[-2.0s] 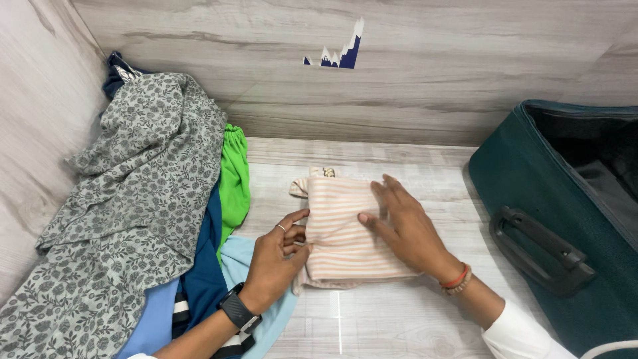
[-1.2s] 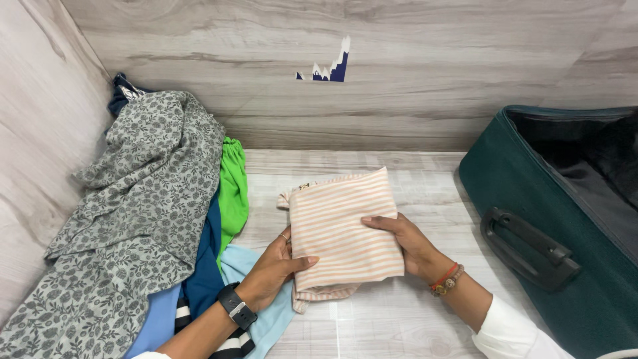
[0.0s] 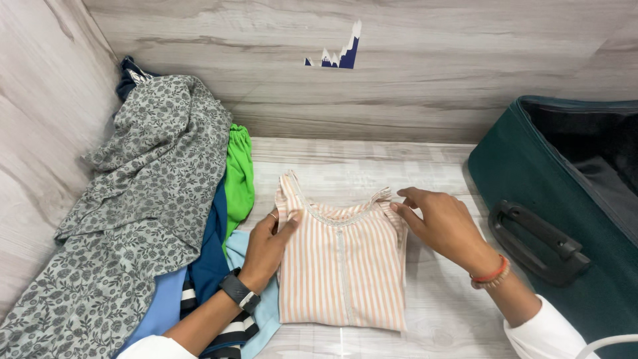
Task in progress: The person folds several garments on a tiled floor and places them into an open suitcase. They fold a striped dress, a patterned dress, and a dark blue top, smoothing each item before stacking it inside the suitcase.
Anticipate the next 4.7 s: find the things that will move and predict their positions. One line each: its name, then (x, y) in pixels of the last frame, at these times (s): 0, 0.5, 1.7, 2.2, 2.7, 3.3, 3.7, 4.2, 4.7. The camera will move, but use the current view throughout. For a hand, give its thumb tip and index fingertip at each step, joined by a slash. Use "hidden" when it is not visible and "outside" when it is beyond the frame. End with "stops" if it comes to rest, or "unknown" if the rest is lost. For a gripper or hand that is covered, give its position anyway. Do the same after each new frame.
pink and white striped dress: (342, 264) (340, 266) (342, 268) (386, 290) outside outside (594, 195) (595, 181) (629, 188)
left hand: (297, 218)/(301, 213) (304, 205)/(312, 191) (328, 237)/(311, 217) (348, 260)/(353, 241) (560, 238)/(551, 207) (629, 131)/(604, 124) (564, 135)/(565, 118) (565, 186)/(563, 161) (577, 173)/(591, 159)
right hand: (394, 208)/(402, 194) (379, 203)/(380, 187) (356, 248)/(369, 203) (405, 287)/(404, 217) outside outside (597, 180)/(625, 122) (565, 214)/(566, 187) outside

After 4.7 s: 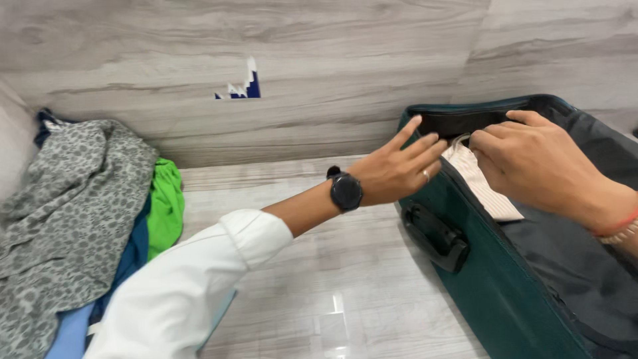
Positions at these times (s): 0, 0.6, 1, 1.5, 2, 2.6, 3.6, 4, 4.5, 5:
grey floral patterned dress: (72, 214) (72, 214) (72, 214) (72, 214) (54, 259) (70, 265) (344, 208) (376, 210) (363, 209) (314, 235)
left hand: (427, 171)/(435, 158) (207, 216)/(216, 193) (212, 237)/(197, 203) (164, 191)/(102, 151) (109, 151)/(99, 159) (119, 160)/(116, 165) (283, 341)/(280, 349) (241, 286)/(228, 243) (200, 279)/(180, 259) (245, 165)/(249, 153)
right hand: (481, 157)/(483, 152) (215, 259)/(222, 254) (201, 254)/(191, 220) (202, 251)/(204, 221) (207, 261)/(205, 224) (221, 293)/(212, 237) (336, 91)/(362, 46) (404, 106)/(424, 77) (300, 128)/(286, 89) (272, 210)/(251, 146)

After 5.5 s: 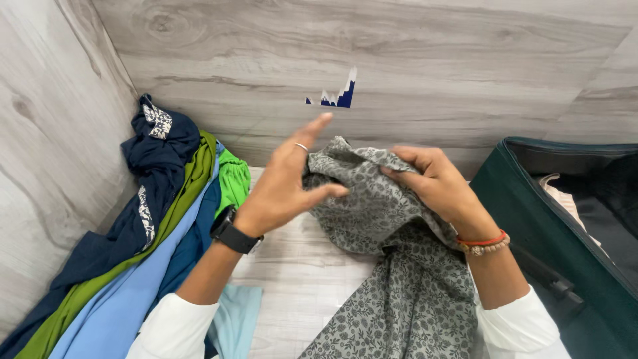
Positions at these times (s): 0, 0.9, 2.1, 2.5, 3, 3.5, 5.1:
grey floral patterned dress: (399, 244) (371, 233) (373, 259) (383, 278) (344, 250) (342, 244) (305, 186)
left hand: (344, 192)/(326, 115) (217, 143)/(227, 123) (309, 169)/(306, 161) (362, 227)/(334, 225) (262, 118)/(293, 112) (268, 126)/(291, 115) unknown
right hand: (385, 172)/(374, 169) (514, 140)/(511, 122) (387, 193)/(389, 178) (380, 202)/(370, 185) (343, 226)/(392, 232) (337, 204)/(330, 202) (507, 110)/(501, 95)

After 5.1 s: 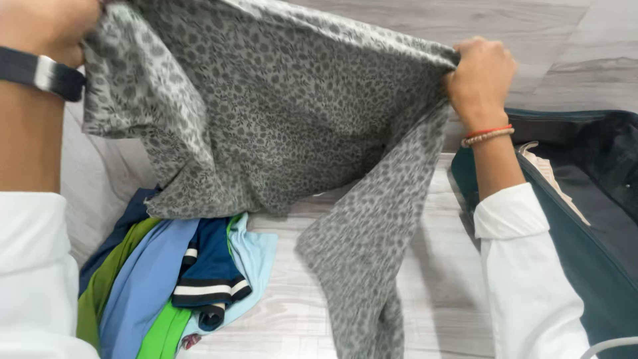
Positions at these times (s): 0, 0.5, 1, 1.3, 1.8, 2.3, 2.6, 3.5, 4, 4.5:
grey floral patterned dress: (299, 130) (313, 137) (326, 186) (352, 176) (349, 179) (352, 172) (348, 213) (333, 206) (321, 203) (314, 201)
right hand: (455, 73)/(451, 62) (550, 29)/(569, 28) (500, 61)/(524, 46) (517, 92)/(530, 83) (609, 95)/(613, 88) outside (538, 108)/(555, 93) (247, 264)/(239, 233) (250, 262)/(242, 233) (249, 259)/(243, 230)

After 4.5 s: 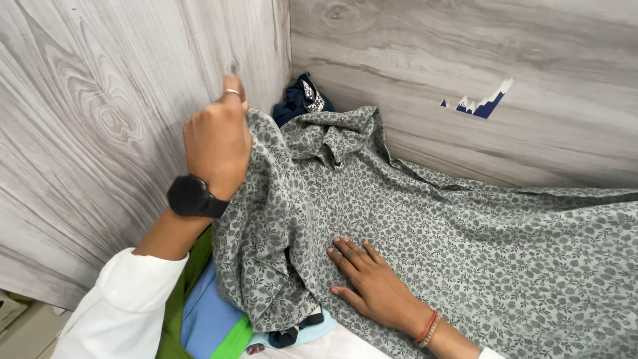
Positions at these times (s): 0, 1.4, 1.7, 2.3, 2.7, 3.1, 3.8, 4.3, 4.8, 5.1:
grey floral patterned dress: (429, 249) (429, 269) (430, 260) (449, 250) (413, 230) (384, 236) (388, 238) (390, 259) (378, 258) (377, 253)
left hand: (242, 113)/(237, 101) (204, 284)/(208, 262) (285, 308)/(292, 258) (302, 107)/(311, 90) (277, 92)/(284, 76) (319, 105)/(320, 101) (321, 150)/(317, 136) (308, 100)/(292, 121) (300, 153)/(299, 136) (295, 165)/(306, 143)
right hand: (334, 289)/(332, 250) (342, 327)/(345, 280) (346, 322)/(347, 276) (322, 289)/(324, 240) (331, 273)/(327, 240) (368, 131)/(372, 123) (378, 89)/(377, 88) (320, 210)/(316, 182) (313, 112)/(319, 136) (297, 105)/(301, 111)

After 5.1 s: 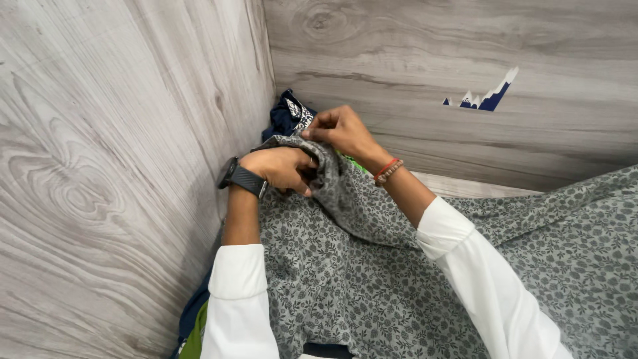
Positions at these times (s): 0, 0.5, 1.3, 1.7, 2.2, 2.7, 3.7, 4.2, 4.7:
grey floral patterned dress: (419, 279) (438, 251) (461, 270) (471, 269) (467, 267) (482, 290) (486, 276) (488, 274) (506, 283)
left hand: (308, 195)/(314, 167) (298, 168)/(305, 162) (291, 151)/(285, 142) (269, 160)/(264, 143) (254, 122)/(256, 126) (434, 226)/(422, 167) (534, 183)/(519, 183) (544, 184)/(541, 174) (534, 223)/(544, 199)
right hand: (304, 130)/(309, 135) (322, 311)/(303, 295) (313, 275)/(297, 244) (329, 292)/(320, 280) (364, 271)/(359, 227) (447, 262)/(441, 222) (579, 226)/(586, 222) outside outside

